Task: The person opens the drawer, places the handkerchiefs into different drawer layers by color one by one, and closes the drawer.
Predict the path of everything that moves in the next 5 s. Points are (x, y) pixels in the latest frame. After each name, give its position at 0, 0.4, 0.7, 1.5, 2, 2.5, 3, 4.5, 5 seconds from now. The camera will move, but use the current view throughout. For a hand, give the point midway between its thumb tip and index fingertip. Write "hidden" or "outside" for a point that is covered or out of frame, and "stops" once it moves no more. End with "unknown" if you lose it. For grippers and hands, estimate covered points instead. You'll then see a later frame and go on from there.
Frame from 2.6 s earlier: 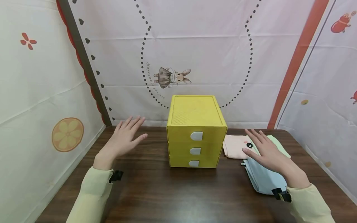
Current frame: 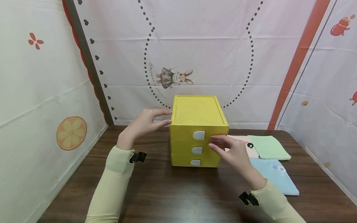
yellow plastic drawer with white handle: (199, 134) (199, 134) (199, 134) (199, 134) (199, 135) (199, 137) (200, 142) (202, 151) (202, 153)
right hand: (208, 143) (204, 143) (202, 142) (201, 142) (201, 142) (201, 146) (202, 151) (205, 166) (205, 169)

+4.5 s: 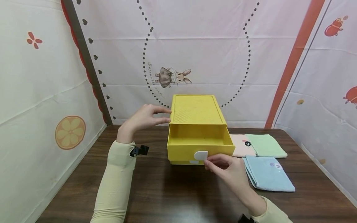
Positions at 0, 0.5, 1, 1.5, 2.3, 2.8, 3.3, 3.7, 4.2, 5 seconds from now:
yellow plastic drawer with white handle: (201, 149) (201, 151) (201, 152) (202, 154) stops
right hand: (203, 163) (204, 166) (205, 170) (205, 174) (206, 178) (206, 179) (208, 180) (215, 183) (229, 183) (243, 168)

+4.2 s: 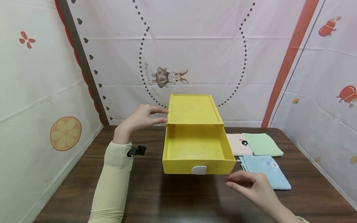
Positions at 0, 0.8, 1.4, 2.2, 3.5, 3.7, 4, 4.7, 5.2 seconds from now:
right hand: (226, 183) (240, 167) (256, 162) (268, 160) (275, 166) (275, 166) (273, 166) (274, 164) (274, 163)

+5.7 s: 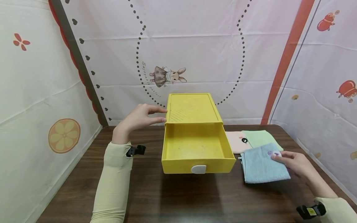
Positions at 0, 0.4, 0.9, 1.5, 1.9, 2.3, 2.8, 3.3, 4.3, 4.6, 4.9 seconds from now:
folded light blue handkerchief: (264, 164) (266, 163) (268, 159) (268, 154) (270, 149) (273, 143) (274, 137) (272, 131) (254, 124) (248, 123) (239, 124)
right hand: (274, 157) (274, 155) (276, 150) (277, 144) (278, 139) (280, 132) (283, 124) (282, 117) (263, 111) (256, 110) (246, 111)

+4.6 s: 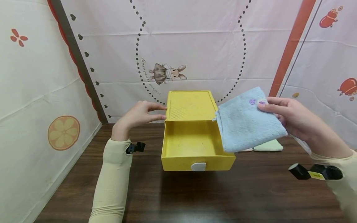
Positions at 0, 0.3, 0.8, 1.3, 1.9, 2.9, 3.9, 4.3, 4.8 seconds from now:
folded light blue handkerchief: (249, 121) (239, 122) (229, 126) (220, 131) (220, 133) (220, 135) stops
right hand: (256, 108) (247, 109) (234, 112) (225, 119) (229, 122) (228, 129) (223, 128) (232, 131) (225, 128)

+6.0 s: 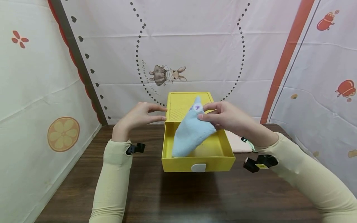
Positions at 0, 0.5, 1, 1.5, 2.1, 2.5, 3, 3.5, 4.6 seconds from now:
folded light blue handkerchief: (192, 130) (197, 137) (198, 141) (197, 142) stops
right hand: (195, 117) (208, 135) (212, 141) (213, 140) (218, 136) (222, 139) (224, 150) (220, 166) (201, 184)

